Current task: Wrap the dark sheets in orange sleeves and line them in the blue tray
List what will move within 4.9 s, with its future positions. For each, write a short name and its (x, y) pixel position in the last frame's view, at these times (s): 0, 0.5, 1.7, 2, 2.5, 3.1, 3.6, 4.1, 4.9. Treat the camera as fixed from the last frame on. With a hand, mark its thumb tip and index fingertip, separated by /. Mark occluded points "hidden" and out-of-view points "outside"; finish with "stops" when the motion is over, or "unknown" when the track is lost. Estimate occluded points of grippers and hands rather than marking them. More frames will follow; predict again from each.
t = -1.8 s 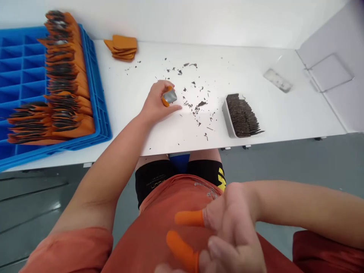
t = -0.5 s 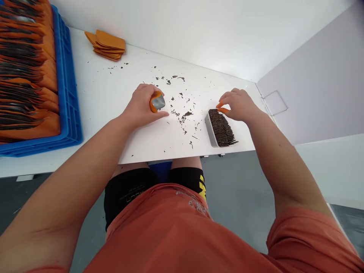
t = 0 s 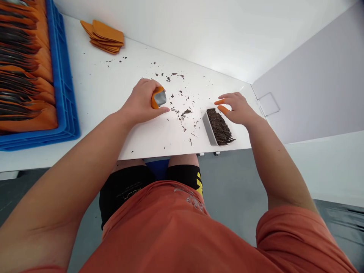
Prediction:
orange sleeve with silver lining: (159, 97) (157, 97) (160, 102) (160, 104) (163, 104) (162, 105) (161, 103) (164, 104) (163, 114)
thin dark sheet: hidden hidden (179, 99) (166, 103) (175, 102) (174, 100) (175, 97) (178, 101) (169, 113)
right hand: (219, 108)/(213, 107) (213, 112)/(214, 113) (188, 99)/(186, 93) (175, 102)/(171, 98) (184, 99)/(183, 97) (181, 102)/(181, 99) (181, 100)/(183, 97) (186, 100)/(183, 100) (173, 117)/(171, 111)

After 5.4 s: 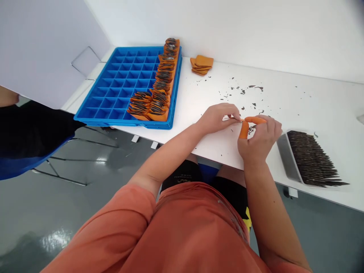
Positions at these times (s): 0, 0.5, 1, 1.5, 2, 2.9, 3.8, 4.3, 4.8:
orange sleeve with silver lining: (238, 119) (232, 124) (230, 124) (231, 122) (231, 121) (232, 125) (131, 85) (139, 90) (144, 93)
left hand: (240, 119)/(238, 122) (234, 125)/(222, 124) (238, 126)/(229, 125) (232, 120)/(227, 117) (231, 119)/(227, 116) (234, 127)/(231, 124) (123, 83)/(127, 82) (146, 94)/(146, 94) (147, 85)/(148, 96)
right hand: (244, 124)/(246, 120) (243, 124)/(243, 123) (239, 127)/(240, 125) (240, 126)/(240, 126) (238, 126)/(240, 126) (237, 127)/(237, 125) (236, 126)/(235, 124) (233, 127)/(234, 124) (230, 128)/(232, 125)

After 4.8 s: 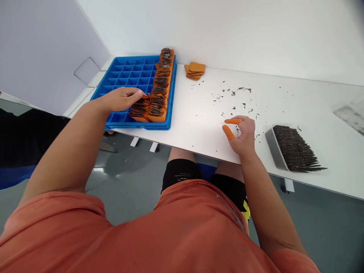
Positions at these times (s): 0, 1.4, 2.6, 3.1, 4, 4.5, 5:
orange sleeve with silver lining: (143, 97) hidden (143, 99) (132, 91) (140, 98) (138, 97) (142, 102)
right hand: (224, 126)/(225, 123) (218, 130)/(221, 123) (216, 132)/(217, 127) (217, 131)/(216, 128) (223, 127)/(216, 129) (229, 126)/(216, 129) (228, 127)/(216, 131)

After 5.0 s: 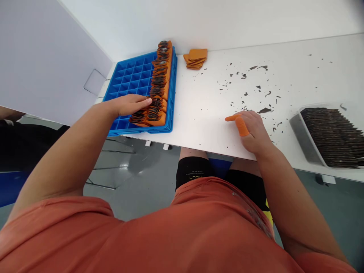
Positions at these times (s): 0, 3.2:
orange sleeve with silver lining: (143, 105) (139, 97)
left hand: (155, 99)/(152, 106) (146, 101)/(141, 103)
right hand: (237, 119)/(225, 124) (296, 193)/(278, 145)

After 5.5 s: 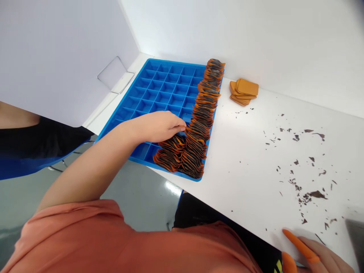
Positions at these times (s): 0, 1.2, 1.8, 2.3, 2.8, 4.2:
orange sleeve with silver lining: (179, 129) (173, 121) (174, 126) (177, 126) (175, 129) (174, 135)
left hand: (186, 130)/(179, 140) (171, 121)/(177, 120) (177, 128)/(176, 130) (185, 131)/(183, 133) (179, 130)/(176, 130) (184, 136)/(190, 137)
right hand: (280, 244)/(295, 235) (277, 233)/(287, 240) (282, 236)/(287, 237) (277, 233)/(284, 233) (279, 237)/(287, 238) (277, 231)/(284, 230)

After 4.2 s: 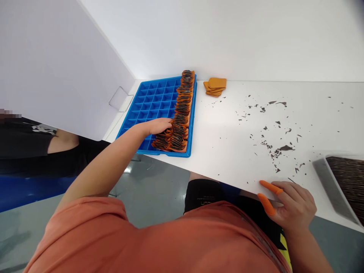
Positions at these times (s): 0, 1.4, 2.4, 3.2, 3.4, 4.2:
flat orange sleeve: (217, 83) (217, 83) (217, 83) (228, 89) (234, 96) (250, 116)
right hand: (259, 186)/(265, 184) (261, 189)/(268, 183) (255, 189)/(264, 172) (256, 189)/(259, 173) (255, 186)/(259, 172) (257, 114)/(254, 113)

